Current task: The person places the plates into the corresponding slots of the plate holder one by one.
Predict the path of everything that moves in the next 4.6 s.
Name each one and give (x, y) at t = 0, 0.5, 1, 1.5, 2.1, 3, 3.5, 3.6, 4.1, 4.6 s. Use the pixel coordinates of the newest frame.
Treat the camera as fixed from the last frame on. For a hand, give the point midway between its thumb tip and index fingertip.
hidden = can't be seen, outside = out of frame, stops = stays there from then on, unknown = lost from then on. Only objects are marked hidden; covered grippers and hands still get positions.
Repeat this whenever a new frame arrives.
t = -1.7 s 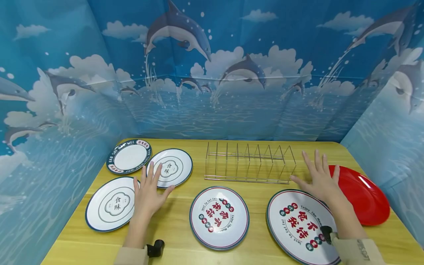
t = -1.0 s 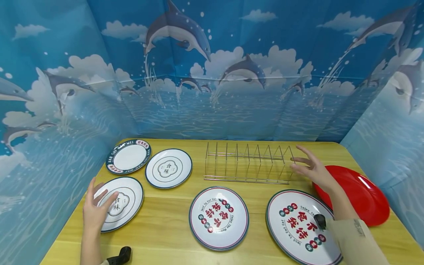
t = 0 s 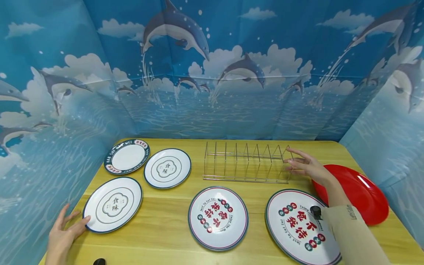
white plate with flower outline and dark rim: (113, 205) (113, 205) (113, 205) (113, 203) (115, 185) (201, 142) (244, 141) (251, 141) (268, 144) (274, 146)
left hand: (84, 210) (99, 210) (99, 211) (95, 209) (96, 189) (188, 140) (239, 135) (247, 135) (273, 136) (287, 140)

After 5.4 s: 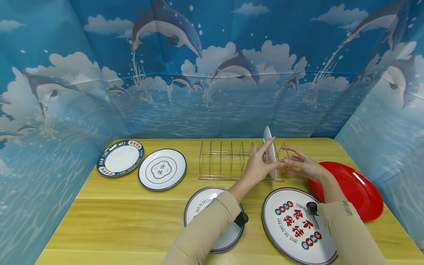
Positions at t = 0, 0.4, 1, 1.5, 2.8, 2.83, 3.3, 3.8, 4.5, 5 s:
white plate with flower outline and dark rim: (162, 169) (162, 169) (162, 169) (162, 169) (163, 169) (163, 169) (164, 171) (167, 169) (166, 143) (202, 135)
left hand: (286, 149) (279, 151) (211, 145) (162, 161) (155, 178) (155, 178) (154, 178) (156, 174) (157, 146) (194, 138)

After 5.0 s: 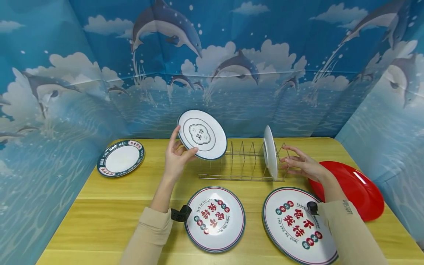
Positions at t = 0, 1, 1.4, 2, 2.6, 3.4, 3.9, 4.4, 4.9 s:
white plate with flower outline and dark rim: (202, 135) (250, 142) (256, 144) (258, 150) stops
left hand: (194, 137) (251, 139) (264, 141) (271, 148) (272, 151) (209, 140) (149, 158) (122, 173) (119, 170)

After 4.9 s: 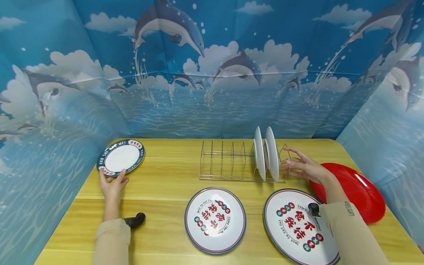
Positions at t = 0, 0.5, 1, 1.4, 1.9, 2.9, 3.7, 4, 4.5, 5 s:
white plate with lettered teal border: (121, 158) (121, 158) (122, 159) (124, 160) (126, 162) (161, 137) (228, 138) (239, 142) (248, 145) (248, 150)
left hand: (119, 169) (119, 169) (118, 171) (118, 171) (117, 172) (149, 140) (223, 136) (239, 140) (257, 143) (260, 149)

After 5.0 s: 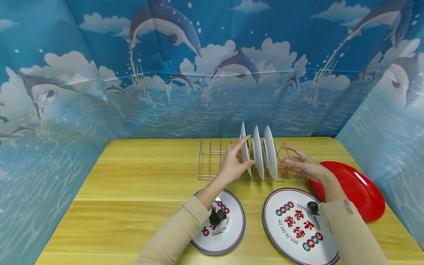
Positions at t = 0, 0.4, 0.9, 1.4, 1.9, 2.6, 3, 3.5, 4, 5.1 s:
small white plate with red characters: (217, 224) (217, 224) (217, 224) (217, 224) (217, 224) (214, 221) (214, 221) (214, 217) (212, 211) (221, 150)
left hand: (259, 148) (259, 152) (253, 153) (217, 166) (193, 191) (200, 205) (202, 208) (201, 203) (200, 195) (218, 146)

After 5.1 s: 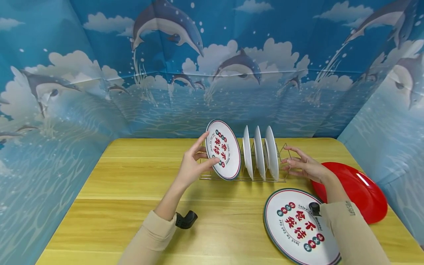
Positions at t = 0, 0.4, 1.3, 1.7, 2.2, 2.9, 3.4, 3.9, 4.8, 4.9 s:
small white plate with red characters: (223, 149) (234, 146) (236, 150) stops
large white plate with red characters: (301, 226) (301, 226) (301, 226) (301, 226) (301, 226) (301, 226) (301, 226) (303, 226) (311, 220) (311, 220)
left hand: (220, 146) (238, 142) (247, 145) (247, 147) (242, 148) (250, 182) (270, 203) (280, 212) (286, 208) (286, 207)
right hand: (292, 154) (292, 154) (292, 154) (292, 154) (294, 153) (344, 180) (353, 215) (342, 227) (345, 222) (345, 221)

